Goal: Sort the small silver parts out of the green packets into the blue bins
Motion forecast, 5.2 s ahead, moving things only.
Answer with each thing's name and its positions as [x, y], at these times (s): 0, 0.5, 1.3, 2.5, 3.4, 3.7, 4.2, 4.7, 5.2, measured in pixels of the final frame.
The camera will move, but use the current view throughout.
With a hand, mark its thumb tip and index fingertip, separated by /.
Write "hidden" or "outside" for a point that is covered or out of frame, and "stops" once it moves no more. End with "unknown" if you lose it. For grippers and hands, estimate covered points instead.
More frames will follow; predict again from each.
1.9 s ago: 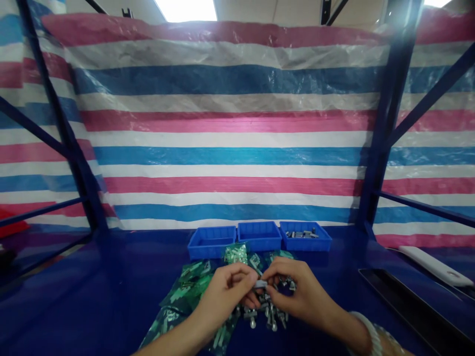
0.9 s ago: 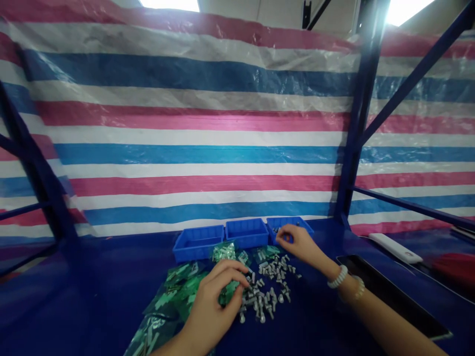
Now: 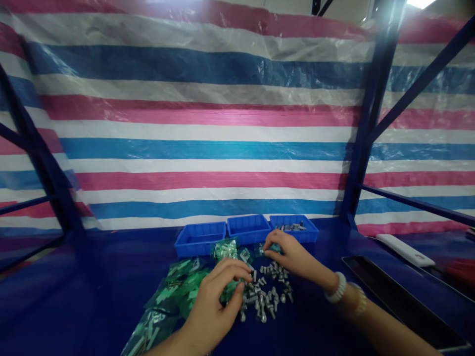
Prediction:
small silver cylindrical part: [263, 251] [251, 284] [280, 229] hidden hidden hidden hidden hidden hidden
small silver cylindrical part: hidden hidden hidden hidden hidden [256, 275] [247, 281] [247, 280] [288, 222]
left hand: [243, 282]/[252, 286] [249, 277]/[247, 285] [241, 283]/[247, 280] [248, 278]/[246, 283] [235, 278]/[239, 260] [233, 283]/[240, 261] [249, 271]/[247, 285] [245, 282]/[245, 279] [237, 274]/[241, 269]
right hand: [266, 252]/[264, 253] [251, 290]/[248, 279] [283, 226]/[281, 219] [251, 283]/[249, 277] [268, 268]/[258, 269] [261, 271]/[257, 274] [250, 281]/[247, 279] [249, 273]/[249, 290] [288, 224]/[290, 222]

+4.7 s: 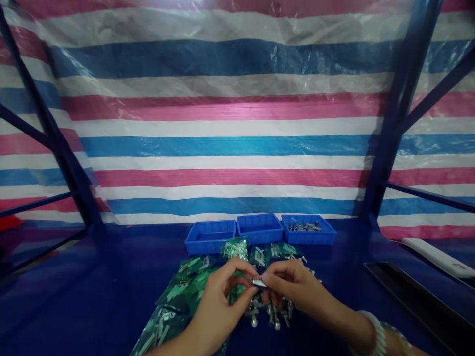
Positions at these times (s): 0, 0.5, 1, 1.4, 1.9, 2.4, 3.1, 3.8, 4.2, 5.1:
small silver cylindrical part: [259, 283] [302, 221] hidden hidden hidden hidden hidden hidden hidden hidden
small silver cylindrical part: hidden hidden hidden [266, 268] [257, 281] [274, 251] hidden hidden hidden hidden
green plastic packet: [235, 249] [235, 249] [235, 249] [235, 249] [235, 249] [235, 249] [235, 249] [208, 224] [210, 255] hidden
left hand: [257, 286]/[257, 282] [248, 276]/[253, 271] [247, 277]/[250, 269] [256, 276]/[255, 272] [261, 290]/[254, 284] [248, 280]/[253, 286] [237, 261]/[220, 246] [210, 229]/[211, 218] [209, 257]/[217, 242] [215, 250]/[224, 245]
right hand: [262, 276]/[261, 294] [302, 224]/[304, 222] [258, 292]/[255, 282] [262, 277]/[268, 265] [264, 265]/[264, 283] [276, 257]/[282, 253] [300, 233]/[294, 231] [294, 239]/[287, 237] [264, 279]/[256, 266] [240, 262]/[233, 245]

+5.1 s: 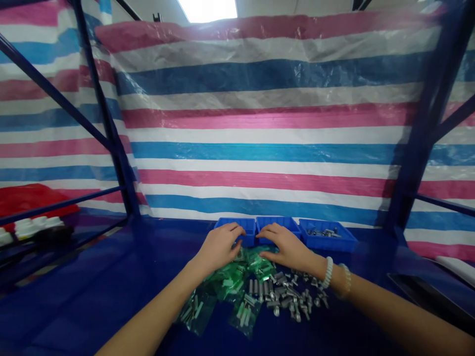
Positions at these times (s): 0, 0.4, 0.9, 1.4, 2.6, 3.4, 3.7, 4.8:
small silver cylindrical part: hidden hidden hidden hidden [286, 257] [280, 273] [303, 235] hidden
left hand: [240, 242]/[248, 239] [268, 281]/[273, 263] [261, 260]/[267, 255] [266, 257]/[273, 256] [268, 259]/[269, 249] [278, 274]/[282, 273] [273, 267]/[274, 253] [268, 264]/[272, 256]
right hand: [262, 255]/[256, 240] [282, 263]/[276, 262] [271, 279]/[266, 277] [284, 275]/[275, 277] [290, 263]/[284, 259] [280, 265]/[282, 283] [303, 241]/[305, 237] [287, 268]/[282, 266]

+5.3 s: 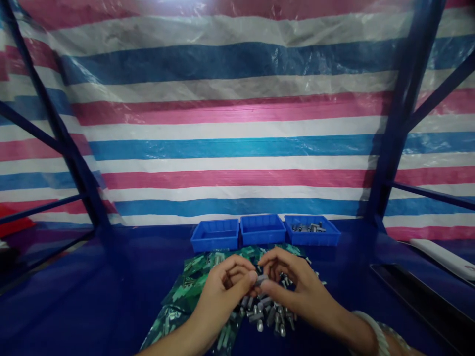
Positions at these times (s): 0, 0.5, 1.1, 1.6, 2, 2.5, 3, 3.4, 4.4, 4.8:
small silver cylindrical part: hidden hidden hidden hidden [277, 296] [268, 281] [263, 277] [296, 224] hidden hidden
left hand: [260, 274]/[255, 275] [253, 283]/[258, 278] [246, 269]/[251, 267] [249, 274]/[255, 272] [249, 275]/[256, 274] [258, 272]/[259, 276] [256, 281]/[257, 285] [253, 279]/[258, 280] [246, 238]/[258, 236] [251, 267]/[261, 267]
right hand: [262, 279]/[259, 275] [266, 280]/[270, 272] [280, 275]/[275, 275] [282, 303]/[286, 300] [282, 301]/[285, 301] [271, 289]/[268, 282] [261, 265]/[263, 282] [294, 227]/[296, 226] [305, 232]/[303, 232] [294, 255]/[284, 254]

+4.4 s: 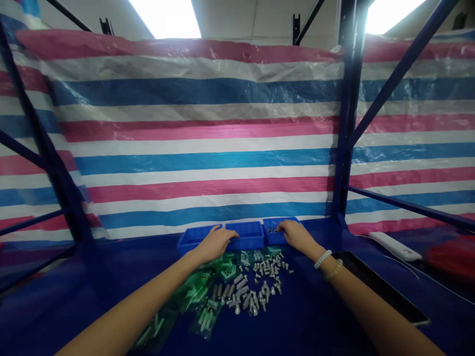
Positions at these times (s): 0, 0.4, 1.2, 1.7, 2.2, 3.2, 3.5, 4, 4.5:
small silver cylindrical part: hidden hidden hidden [244, 270] [249, 261] hidden hidden hidden hidden
small silver cylindrical part: hidden hidden hidden hidden hidden hidden [247, 283] [250, 259] [246, 268]
left hand: [229, 241]/[240, 239] [231, 265]/[239, 264] [240, 280]/[244, 276] [244, 273]/[247, 269] [249, 264]/[247, 258] [240, 280]/[245, 279] [241, 286]/[251, 282] [242, 269]/[250, 257] [246, 275]/[246, 253]
right hand: [280, 233]/[278, 233] [267, 252]/[260, 252] [257, 257]/[252, 261] [257, 253]/[253, 255] [248, 265]/[252, 264] [270, 257]/[256, 254] [272, 256]/[258, 252] [254, 252]/[254, 267] [248, 270]/[252, 269]

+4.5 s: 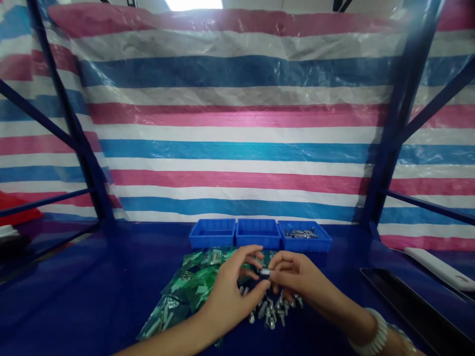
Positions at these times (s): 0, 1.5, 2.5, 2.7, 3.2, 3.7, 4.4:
small silver cylindrical part: hidden hidden [264, 270] [285, 230] hidden hidden hidden
small silver cylindrical part: hidden hidden hidden hidden hidden [259, 284] [257, 272]
left hand: [264, 280]/[266, 254] [246, 264]/[254, 259] [249, 276]/[257, 283] [247, 274]/[256, 280] [242, 265]/[248, 266] [248, 270]/[252, 270] [258, 275]/[253, 273]
right hand: [267, 275]/[271, 274] [258, 292]/[257, 291] [264, 272]/[265, 267] [286, 234]/[286, 229] [259, 327]/[262, 306] [264, 292]/[262, 281] [262, 283]/[261, 266]

